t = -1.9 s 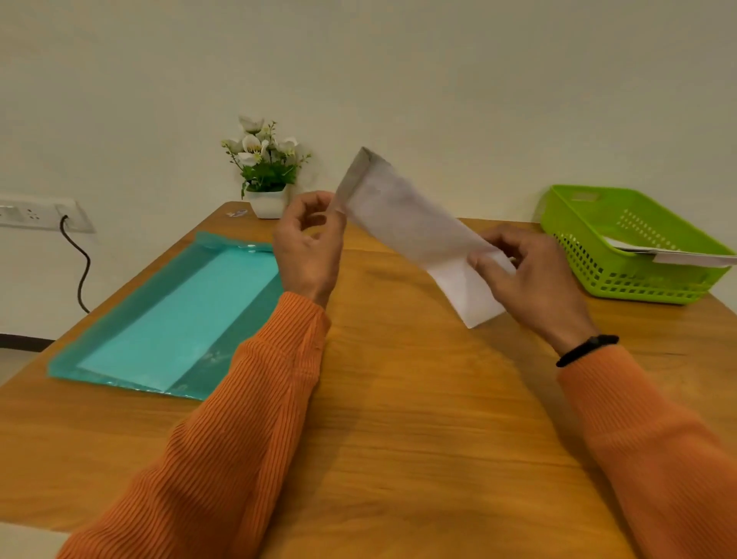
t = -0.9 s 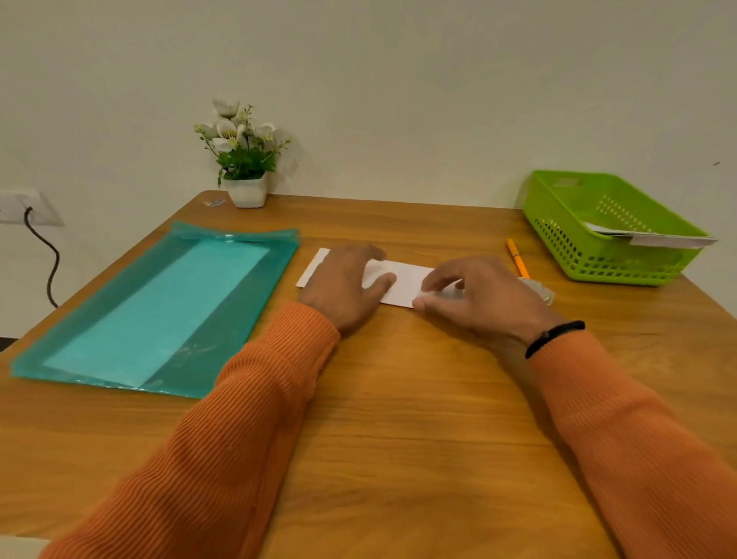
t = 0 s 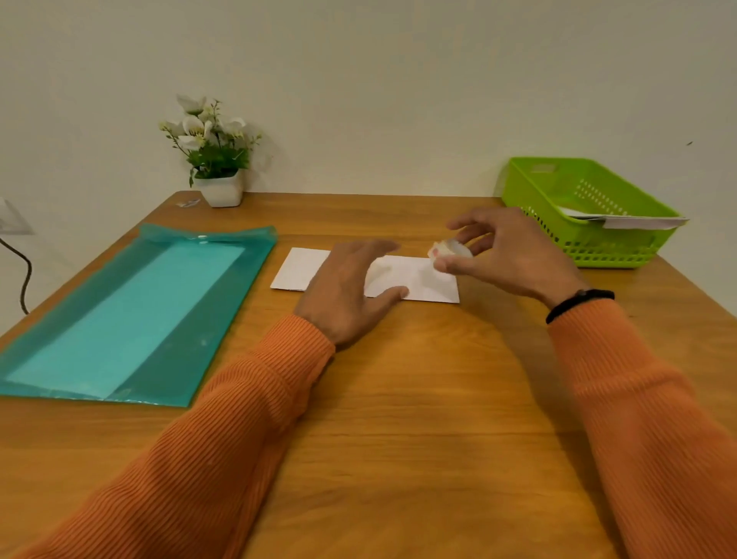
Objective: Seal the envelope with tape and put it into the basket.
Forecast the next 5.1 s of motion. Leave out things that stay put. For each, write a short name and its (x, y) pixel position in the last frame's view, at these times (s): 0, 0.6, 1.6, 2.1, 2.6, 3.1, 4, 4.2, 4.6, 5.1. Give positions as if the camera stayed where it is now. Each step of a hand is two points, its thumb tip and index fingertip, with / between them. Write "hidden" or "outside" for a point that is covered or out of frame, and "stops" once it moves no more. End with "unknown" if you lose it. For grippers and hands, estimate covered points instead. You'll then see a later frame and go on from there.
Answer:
small roll of printed tape: (450, 254) (397, 261) (403, 269) (404, 266) (411, 252) (410, 240) (425, 241) (480, 253) (496, 273) (497, 277)
small piece of printed tape: hidden hidden hidden hidden hidden (390, 245) (393, 251) (396, 252) (393, 252) (405, 269)
left hand: (405, 285)/(396, 239) (412, 274)/(387, 235) (388, 265)/(375, 232) (386, 256)/(372, 222) (397, 261)/(396, 225) (394, 255)/(384, 220) (387, 254)/(382, 247) (396, 251)/(384, 244) (387, 248)/(380, 239) (403, 262)/(399, 260)
right hand: (434, 263)/(447, 228) (410, 265)/(413, 254) (412, 272)/(414, 273) (412, 266)/(417, 270) (416, 258)/(420, 261) (417, 253)/(415, 252) (429, 249)/(431, 249) (478, 260)/(483, 260) (492, 282)/(497, 271) (412, 264)/(420, 247)

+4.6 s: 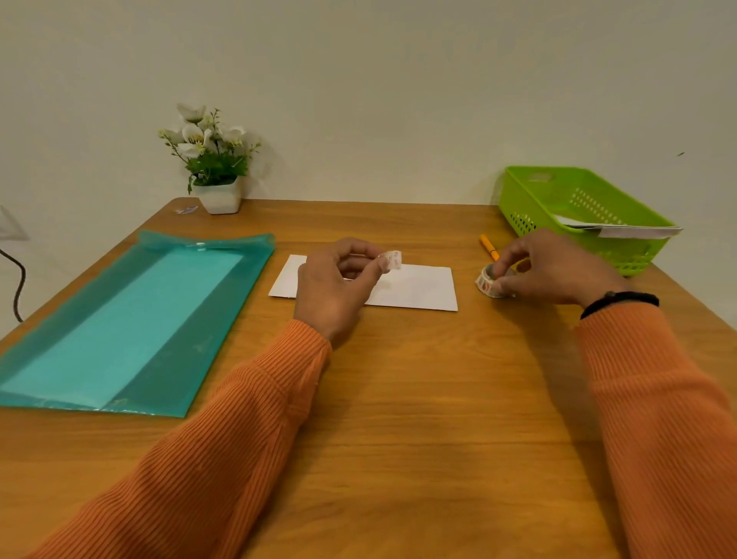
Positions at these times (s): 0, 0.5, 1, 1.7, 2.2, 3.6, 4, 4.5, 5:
white paper envelope: (375, 288) (375, 288) (368, 289) (367, 321) (368, 326) (364, 322) (361, 322) (359, 317) (349, 319)
small piece of printed tape: (391, 260) (404, 277) (455, 264) (428, 340) (432, 339) (432, 339) (433, 339) (432, 339) (440, 339)
left hand: (386, 256)/(379, 247) (401, 270)/(398, 268) (407, 278)/(382, 301) (405, 304)/(407, 302) (430, 334)/(414, 306) (421, 331)/(416, 302) (407, 323)/(415, 300) (346, 263)/(330, 245) (305, 250)/(290, 237)
right hand: (490, 290)/(495, 279) (411, 272)/(418, 255) (463, 261)/(466, 251) (440, 338)/(433, 321) (443, 341)/(437, 321) (432, 325)/(445, 314) (423, 328)/(441, 317) (441, 356)/(437, 320) (443, 355)/(440, 322)

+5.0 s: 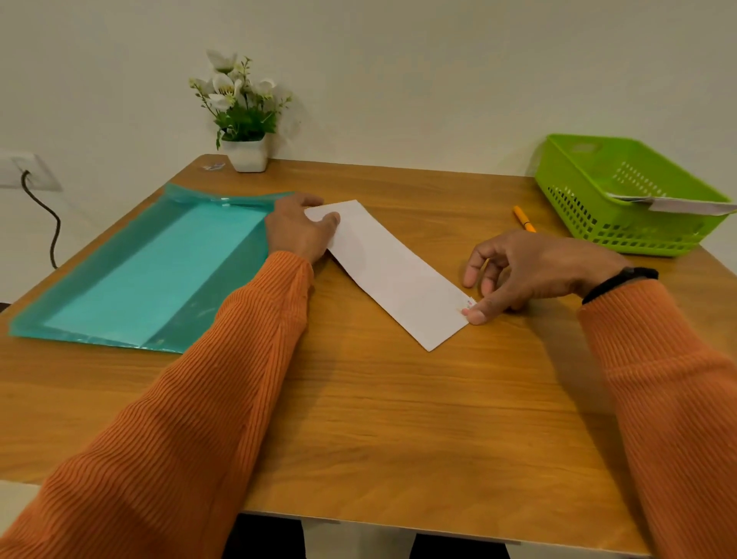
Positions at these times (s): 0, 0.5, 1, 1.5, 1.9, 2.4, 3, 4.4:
white paper envelope: (389, 270) (377, 263) (414, 274) (486, 207) (651, 102) (713, 119) (638, 188) (630, 182)
small piece of printed tape: (469, 307) (480, 300) (445, 231) (490, 49) outside (726, 12) hidden hidden
left hand: (334, 210)/(319, 196) (298, 220)/(290, 221) (377, 345)/(359, 338) (451, 308)/(428, 297) (609, 209)/(577, 195) (707, 175)/(692, 164) (646, 173)/(619, 181) (555, 266)/(528, 218)
right hand: (471, 321)/(468, 290) (348, 324)/(352, 332) (398, 326)/(399, 321) (525, 289)/(520, 269) (696, 185)/(715, 155) outside (728, 213)/(702, 215) (649, 224)/(638, 194)

